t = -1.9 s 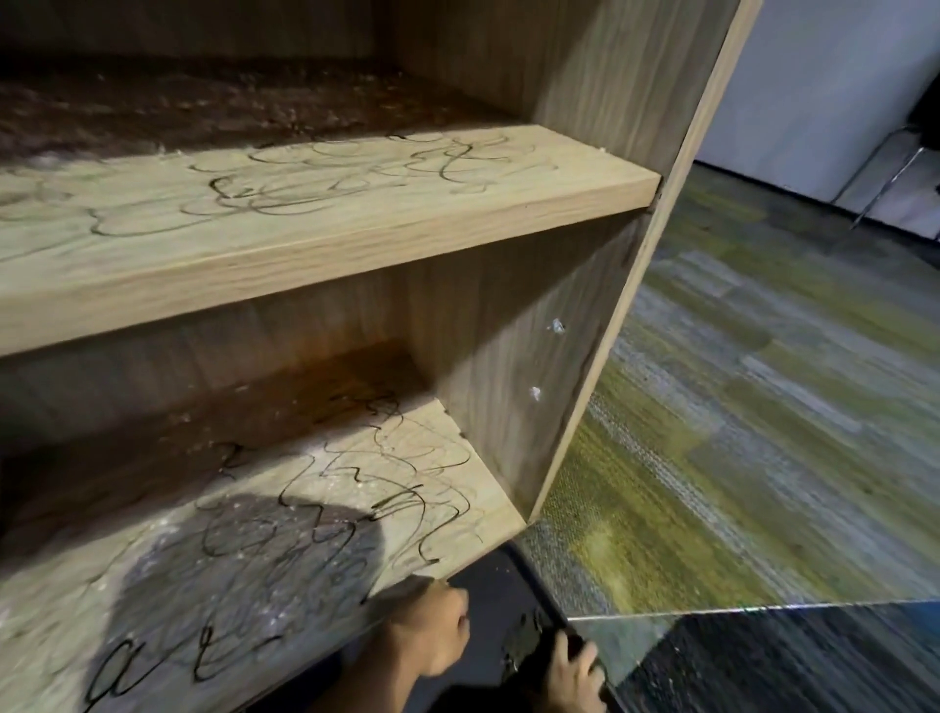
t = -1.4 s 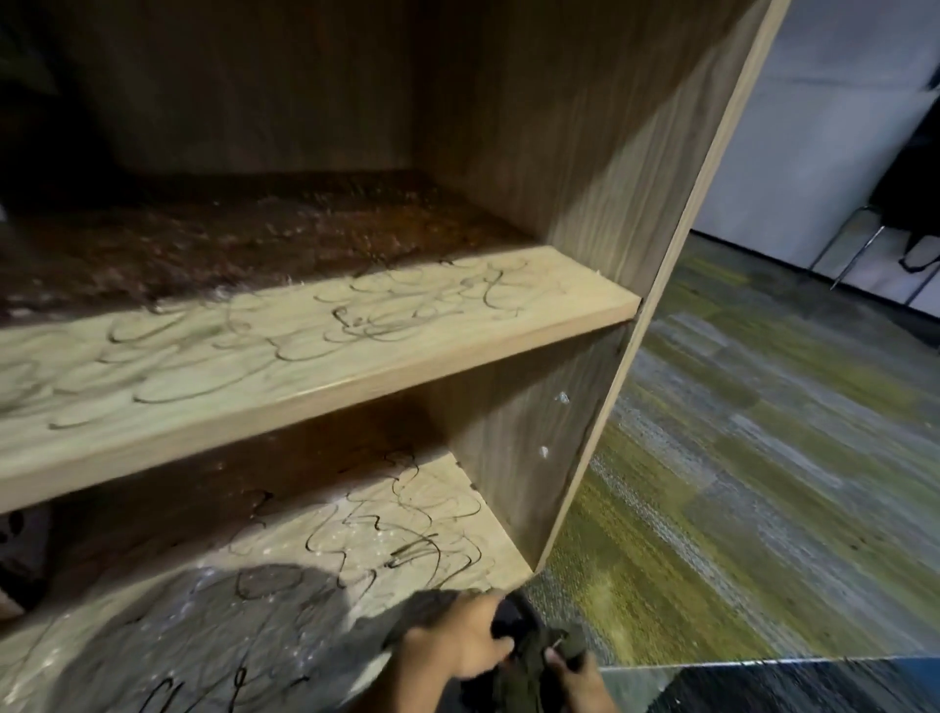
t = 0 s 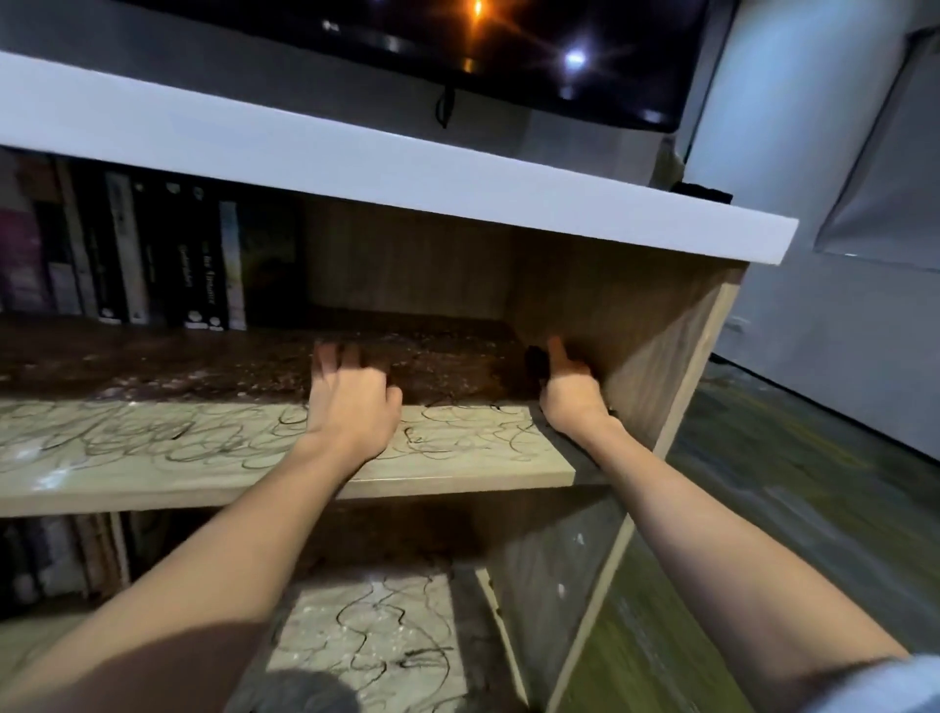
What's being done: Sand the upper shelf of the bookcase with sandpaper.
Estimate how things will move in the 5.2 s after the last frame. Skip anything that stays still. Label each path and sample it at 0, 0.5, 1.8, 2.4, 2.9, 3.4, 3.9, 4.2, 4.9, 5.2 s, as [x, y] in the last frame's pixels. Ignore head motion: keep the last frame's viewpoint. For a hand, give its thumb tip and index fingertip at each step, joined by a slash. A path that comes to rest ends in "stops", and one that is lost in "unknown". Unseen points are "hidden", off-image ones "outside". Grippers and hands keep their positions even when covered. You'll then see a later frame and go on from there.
dark crumpled sandpaper with teal backing: [540, 370] [522, 376] [510, 374] [519, 362] [511, 351] [504, 342] [497, 333] [462, 328] [447, 331] [437, 328]
left hand: [393, 381]/[378, 381] [383, 382]/[367, 386] [400, 367]/[387, 367] [367, 335]/[361, 336] [370, 333]/[377, 331] [369, 334]/[374, 331] [373, 330]/[378, 331] [373, 331]/[375, 331] [370, 335]/[361, 324] [377, 330]/[363, 275]
right hand: [548, 387]/[544, 348] [526, 379]/[513, 356] [510, 384]/[507, 365] [502, 366]/[493, 353] [485, 340]/[485, 335] [474, 324]/[484, 323] [470, 317]/[475, 310] [456, 319]/[432, 318] [440, 315]/[422, 314] [434, 317]/[433, 310]

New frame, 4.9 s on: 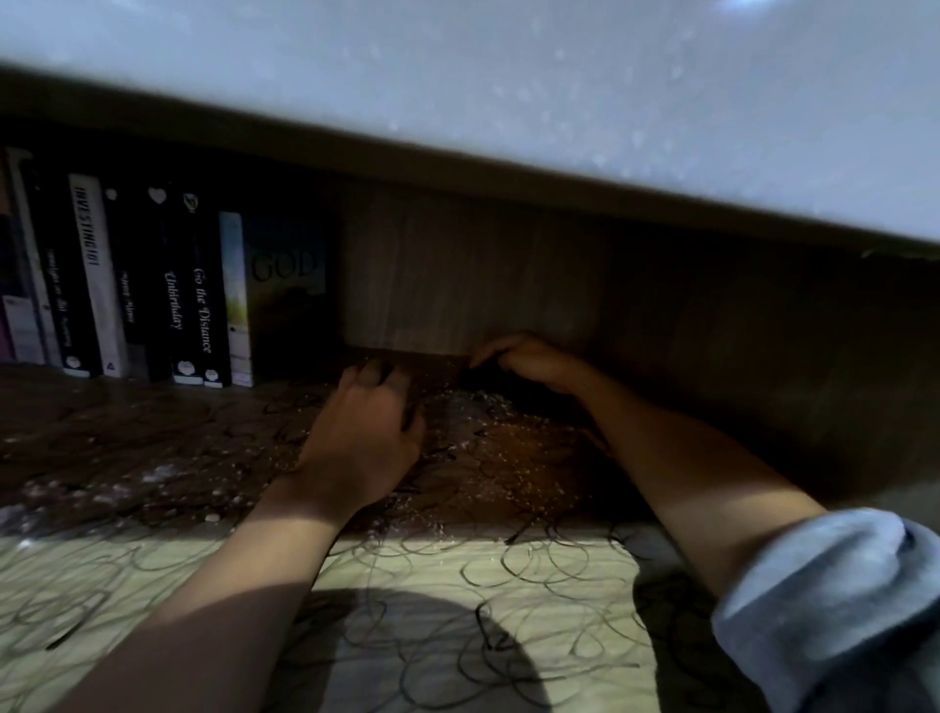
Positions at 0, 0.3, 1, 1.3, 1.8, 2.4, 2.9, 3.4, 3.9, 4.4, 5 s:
dark crumpled sandpaper with teal backing: [517, 385] [501, 377] [468, 369] [518, 378] [533, 393] [529, 387] [528, 436] [561, 427] [599, 396] [552, 422] [580, 413]
left hand: [417, 403]/[405, 384] [427, 397]/[411, 316] [432, 399]/[408, 307] [435, 400]/[415, 308] [432, 397]/[411, 310] [402, 414]/[392, 369] [399, 413]/[387, 372] [378, 440]/[375, 377] [379, 438]/[386, 391] [386, 434]/[396, 396] [378, 438]/[390, 409]
right hand: [509, 364]/[484, 361] [498, 364]/[496, 353] [468, 359]/[451, 354] [506, 357]/[485, 356] [526, 402]/[501, 384] [527, 390]/[513, 373] [525, 432]/[485, 424] [560, 437]/[532, 413] [596, 408]/[584, 378] [553, 429]/[519, 416] [575, 414]/[560, 399]

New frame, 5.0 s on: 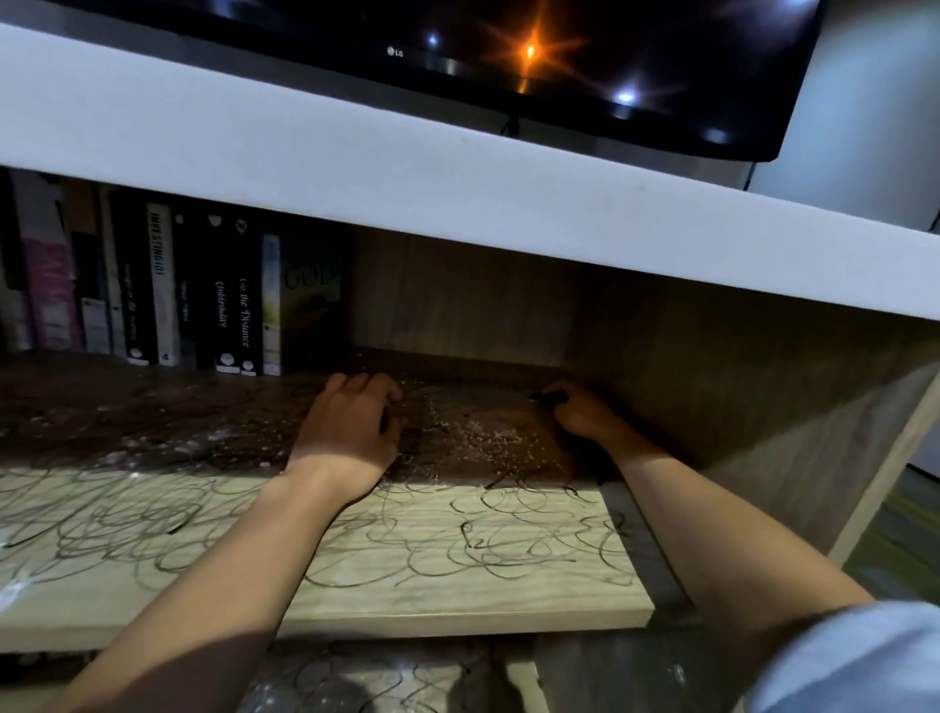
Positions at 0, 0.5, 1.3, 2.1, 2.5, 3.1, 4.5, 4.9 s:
dark crumpled sandpaper with teal backing: [552, 403] [559, 415] [611, 458] [522, 490] [577, 473] [665, 520] [595, 660] [593, 639]
left hand: [387, 412]/[397, 391] [393, 413]/[404, 391] [344, 480]/[338, 457] [312, 485]/[310, 487] [319, 483]/[313, 489] [294, 454]/[268, 462] [309, 464]/[298, 454] [311, 463]/[296, 461]
right hand: [548, 403]/[536, 391] [548, 404]/[511, 381] [606, 421]/[564, 394] [510, 479]/[462, 477] [591, 468]/[542, 449] [650, 484]/[609, 448] [609, 628]/[521, 611] [609, 626]/[521, 619]

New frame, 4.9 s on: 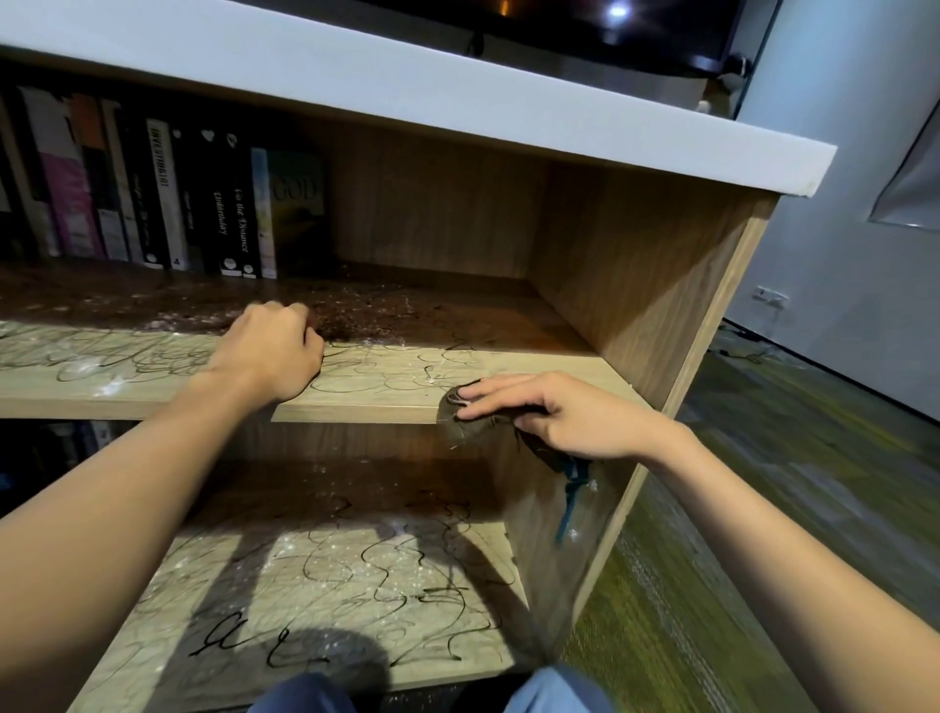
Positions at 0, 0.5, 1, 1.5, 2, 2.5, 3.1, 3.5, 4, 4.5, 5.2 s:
dark crumpled sandpaper with teal backing: [511, 423] [531, 394] [461, 354] [572, 388] [542, 423] [515, 385] [530, 406] [527, 393] [527, 353] [563, 380] [497, 304]
left hand: [310, 324]/[298, 327] [334, 332]/[345, 335] [332, 320]/[335, 328] [335, 318]/[337, 322] [342, 317]/[336, 330] [337, 316]/[337, 324] [338, 318]/[333, 329] [341, 317]/[340, 320] [341, 316]/[340, 279] [345, 318]/[341, 278] [361, 266]/[358, 257]
right hand: [524, 419]/[462, 411] [529, 368]/[481, 356] [463, 348]/[415, 340] [568, 367]/[522, 363] [534, 416]/[490, 412] [487, 376]/[475, 383] [520, 376]/[498, 373] [500, 351]/[479, 346] [521, 334]/[508, 343] [559, 352]/[529, 344] [491, 296]/[490, 296]

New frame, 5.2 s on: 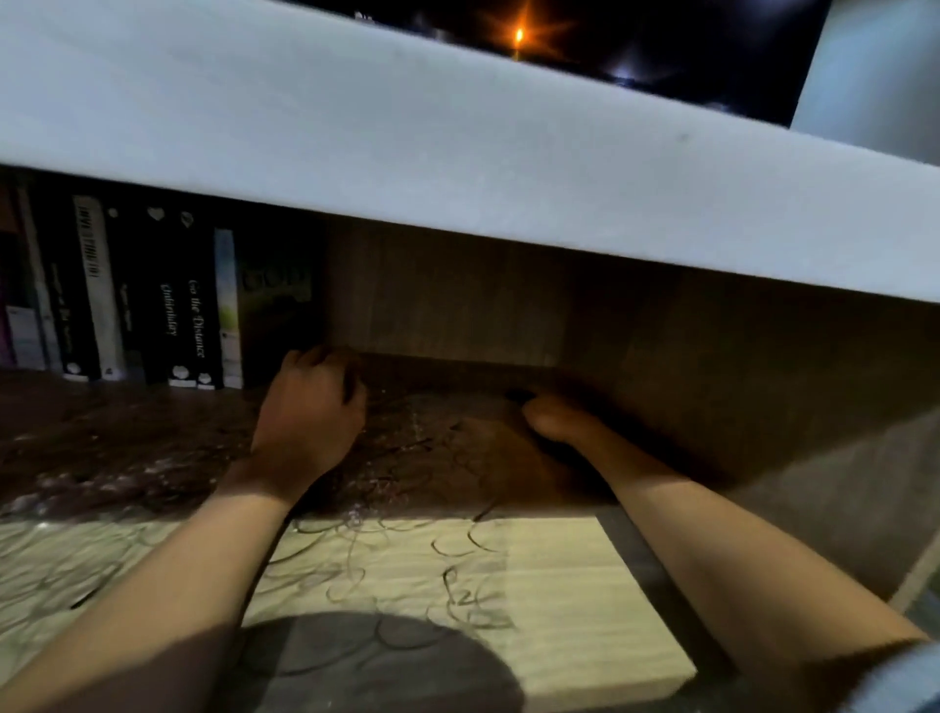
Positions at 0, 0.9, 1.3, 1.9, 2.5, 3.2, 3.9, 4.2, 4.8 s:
dark crumpled sandpaper with teal backing: [529, 409] [518, 375] [416, 379] [466, 384] [529, 381] [480, 378] [428, 376] [481, 377] [420, 363]
left hand: [353, 382]/[351, 367] [382, 377]/[375, 307] [386, 374]/[380, 308] [383, 379]/[382, 327] [377, 385]/[374, 367] [380, 391]/[373, 383] [373, 388]/[375, 371] [309, 404]/[315, 400] [323, 395]/[324, 375]
right hand: [522, 400]/[519, 397] [514, 369]/[517, 359] [421, 372]/[409, 367] [474, 379]/[461, 368] [526, 384]/[516, 369] [502, 374]/[511, 371] [420, 385]/[413, 376] [475, 376]/[478, 362] [422, 348]/[405, 342]

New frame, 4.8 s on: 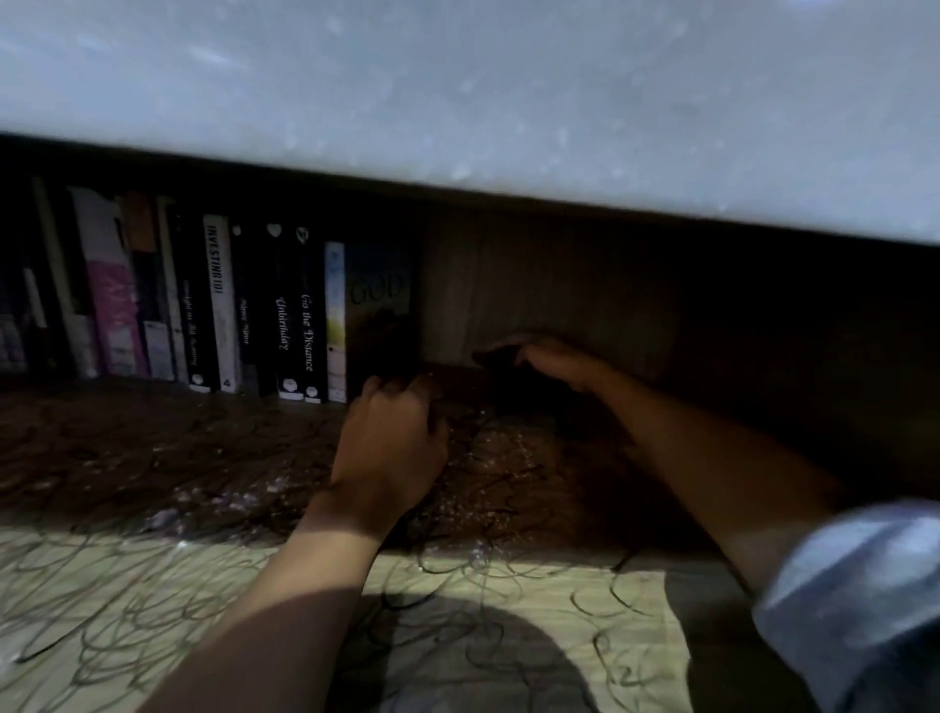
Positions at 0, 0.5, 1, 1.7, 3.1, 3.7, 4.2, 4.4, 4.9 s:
dark crumpled sandpaper with teal backing: [517, 376] [526, 443] [556, 435] [665, 453] [633, 530] [608, 467] [578, 450] [528, 471] [678, 498]
left hand: [432, 412]/[431, 390] [417, 418]/[421, 407] [349, 522]/[368, 511] [328, 522]/[324, 544] [305, 526]/[311, 525] [314, 519]/[310, 555] [315, 517]/[312, 540] [310, 518]/[310, 540] [262, 536]/[265, 561]
right hand: [520, 361]/[500, 353] [526, 435]/[475, 427] [571, 439]/[528, 428] [659, 442]/[630, 428] [630, 594]/[557, 472] [582, 484]/[589, 421] [545, 468]/[565, 428] [513, 500]/[494, 447] [650, 543]/[605, 478]

